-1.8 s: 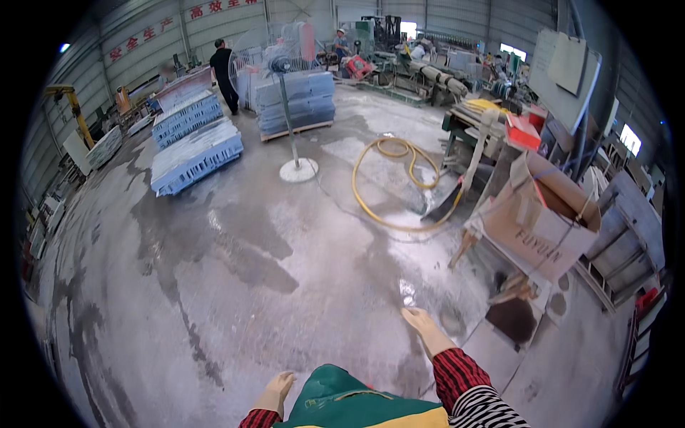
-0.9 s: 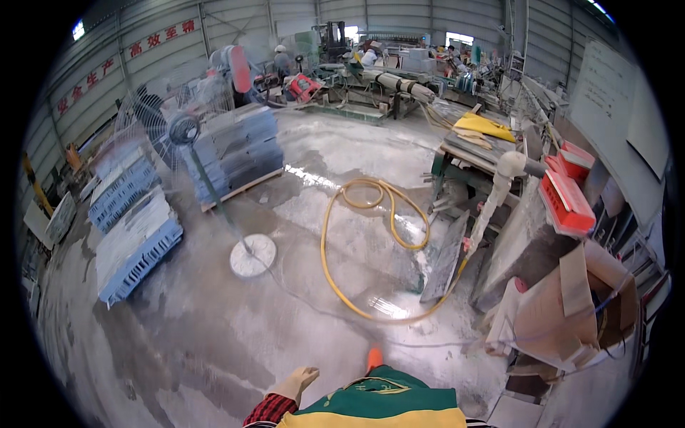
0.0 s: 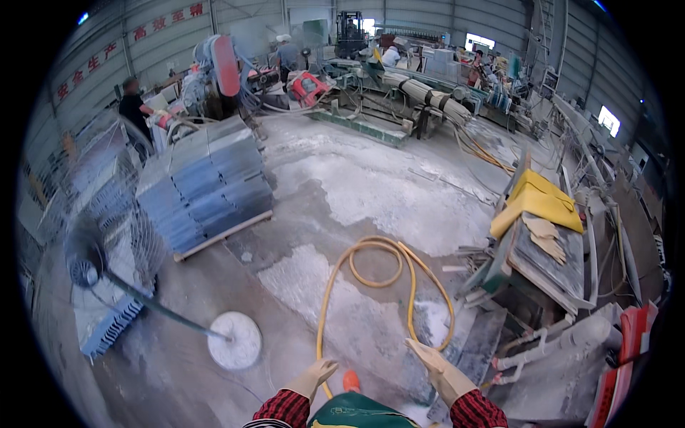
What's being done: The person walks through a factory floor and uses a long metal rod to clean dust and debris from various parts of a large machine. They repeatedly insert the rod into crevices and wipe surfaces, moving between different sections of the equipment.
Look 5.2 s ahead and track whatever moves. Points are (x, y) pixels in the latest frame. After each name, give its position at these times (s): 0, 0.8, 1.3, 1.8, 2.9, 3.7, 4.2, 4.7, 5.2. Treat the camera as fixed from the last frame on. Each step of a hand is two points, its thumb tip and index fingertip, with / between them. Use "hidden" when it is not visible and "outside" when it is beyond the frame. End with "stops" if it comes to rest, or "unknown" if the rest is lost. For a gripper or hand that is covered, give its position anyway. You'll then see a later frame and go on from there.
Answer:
left hand: (337, 368)/(336, 363) (408, 196)/(403, 208) (444, 166)/(437, 176) (447, 144)/(442, 152) (440, 142)/(437, 148) (467, 116)/(466, 120) (475, 111)/(473, 113) (481, 106)/(480, 105) (471, 95)/(470, 92)
right hand: (413, 354)/(408, 343) (383, 179)/(377, 181) (433, 151)/(436, 149) (451, 142)/(445, 149) (484, 137)/(486, 145) (512, 147)/(515, 152) (508, 155)/(510, 161) (507, 141)/(508, 145) (503, 118)/(503, 123)

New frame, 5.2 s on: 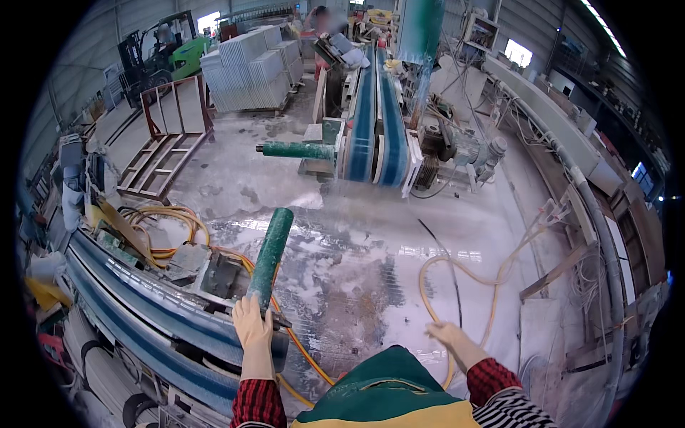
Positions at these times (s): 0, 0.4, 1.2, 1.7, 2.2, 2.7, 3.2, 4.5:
long dark metal pipe: hidden hidden (441, 142) (297, 153) (274, 168) (257, 168) (215, 156) (159, 145)
left hand: (268, 310)/(258, 298) (257, 319)/(247, 308) (250, 236)/(245, 231) (277, 244)/(278, 249) (262, 249)/(250, 253) (130, 194)/(120, 207) (161, 193)/(156, 202) (124, 144)/(120, 143)
right hand: (426, 327)/(426, 330) (438, 199)/(443, 193) (441, 148)/(444, 144) (310, 150)/(310, 156) (292, 163)/(292, 168) (272, 164)/(274, 167) (221, 153)/(226, 160) (166, 137)/(167, 140)

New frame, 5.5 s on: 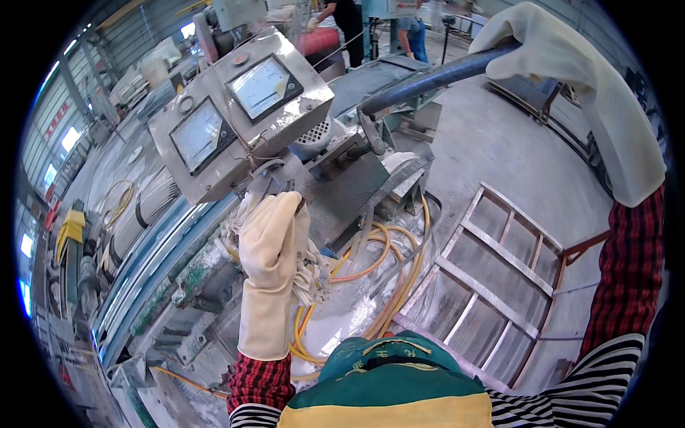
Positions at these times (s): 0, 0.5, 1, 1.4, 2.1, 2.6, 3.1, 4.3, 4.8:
long dark metal pipe: (439, 78) (399, 61) (368, 55) (342, 63) (432, 148) (414, 227) (357, 248) (451, 97) (360, 57)
metal ratchet crank handle: (372, 135) (380, 133) (379, 141) (374, 149) (370, 167) (375, 153) (373, 142) (413, 136) (385, 140)
left hand: (301, 217)/(298, 197) (286, 216)/(290, 196) (285, 217)/(289, 199) (297, 216)/(290, 197) (278, 220)/(282, 201) (280, 219)/(286, 198) (303, 219)/(300, 199) (308, 214)/(296, 197) (305, 219)/(298, 202)
right hand: (499, 69)/(483, 52) (424, 13)/(414, 8) outside outside (480, 114)/(473, 109) (436, 278)/(434, 260) (320, 335)/(314, 303) (476, 46)/(474, 49) outside

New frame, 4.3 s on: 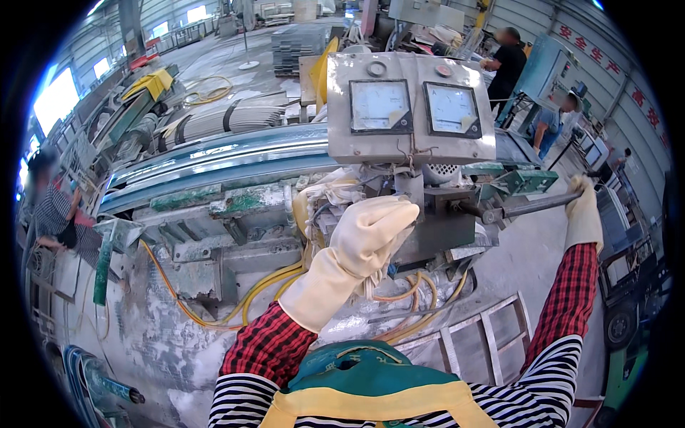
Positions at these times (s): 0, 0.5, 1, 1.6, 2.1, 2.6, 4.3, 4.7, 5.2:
long dark metal pipe: (541, 203) (509, 133) (488, 154) (504, 128) (508, 132) hidden (544, 182) (499, 123) (477, 219)
metal ratchet crank handle: (492, 215) (487, 209) (484, 208) (480, 207) (494, 213) hidden (494, 227) (481, 206) (474, 213)
left hand: (408, 229)/(415, 211) (403, 232)/(411, 216) (456, 175)/(481, 155) (477, 137)/(483, 131) (488, 100)/(499, 86) (385, 39)/(395, 29) (471, 113)/(473, 104) (465, 110)/(472, 102) (441, 98)/(456, 89)
right hand: (584, 174)/(581, 176) (517, 31)/(509, 35) (472, 15)/(466, 28) (519, 32)/(506, 38) (501, 23)/(492, 34) (375, 81)/(385, 99) (570, 124)/(567, 127) (501, 33)/(494, 33) (338, 253)/(371, 245)

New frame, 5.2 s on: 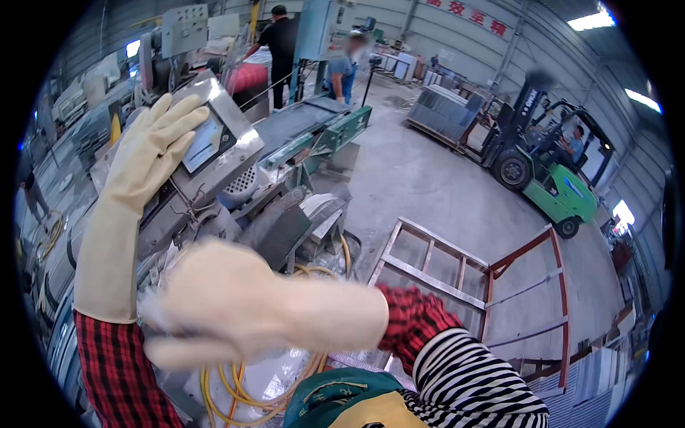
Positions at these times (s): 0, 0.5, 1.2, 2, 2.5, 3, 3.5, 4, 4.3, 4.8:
long dark metal pipe: (296, 210) (325, 284) (374, 187) (262, 114) (271, 280) (344, 276) (371, 217) (313, 107) (268, 111) (232, 356)
metal ratchet crank handle: (292, 205) (293, 211) (328, 204) (291, 199) (258, 225) (302, 196) (325, 214) (317, 191) (293, 196) (248, 231)
left hand: (193, 135)/(204, 114) (189, 134)/(204, 114) (209, 134)/(217, 118) (210, 140)/(215, 125) (197, 130)/(208, 108) (203, 128)/(214, 108) (199, 130)/(211, 109) (197, 131)/(205, 126) (201, 142)/(209, 134) (194, 131)/(204, 115)
right hand: (182, 344)/(203, 317) (353, 343)/(344, 322) (401, 173)/(399, 166) (220, 32)/(221, 37) (280, 392)/(244, 359) (372, 329)/(370, 307) (404, 212)/(400, 206) (307, 25)/(309, 29) (247, 24)/(242, 24) (221, 362)/(201, 327)

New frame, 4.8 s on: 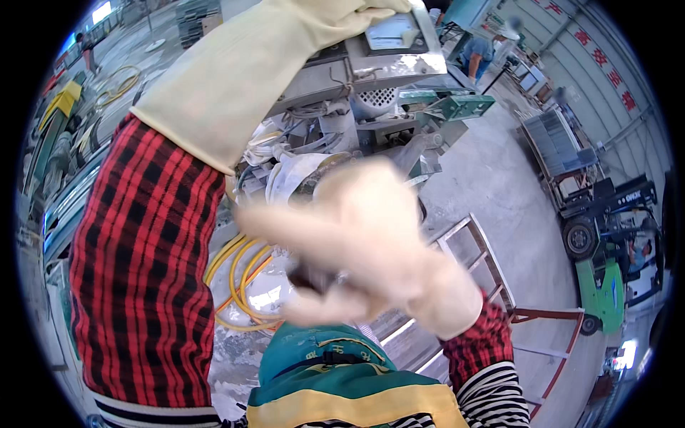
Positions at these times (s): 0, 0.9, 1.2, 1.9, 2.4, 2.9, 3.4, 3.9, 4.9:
long dark metal pipe: (316, 274) (468, 197) (490, 128) (451, 170) (401, 220) (438, 234) (449, 229) (484, 101) (393, 210)
metal ratchet crank handle: (423, 144) (430, 163) (441, 160) (436, 155) (429, 148) (414, 156) (410, 166) (434, 155) (425, 142)
left hand: (380, 19)/(392, 11) (386, 24)/(399, 16) (407, 21)/(403, 24) (413, 27)/(425, 28) (370, 13)/(393, 8) (377, 13)/(395, 8) (370, 13)/(393, 6) (396, 24)/(399, 24) (382, 20)/(403, 10)
right hand: (294, 274)/(294, 222) (501, 212)/(501, 206) (536, 87)/(531, 89) outside (369, 319)/(364, 306) (443, 294)/(442, 283) (481, 261)/(486, 248) (516, 51)/(511, 53) (313, 303)/(303, 266)

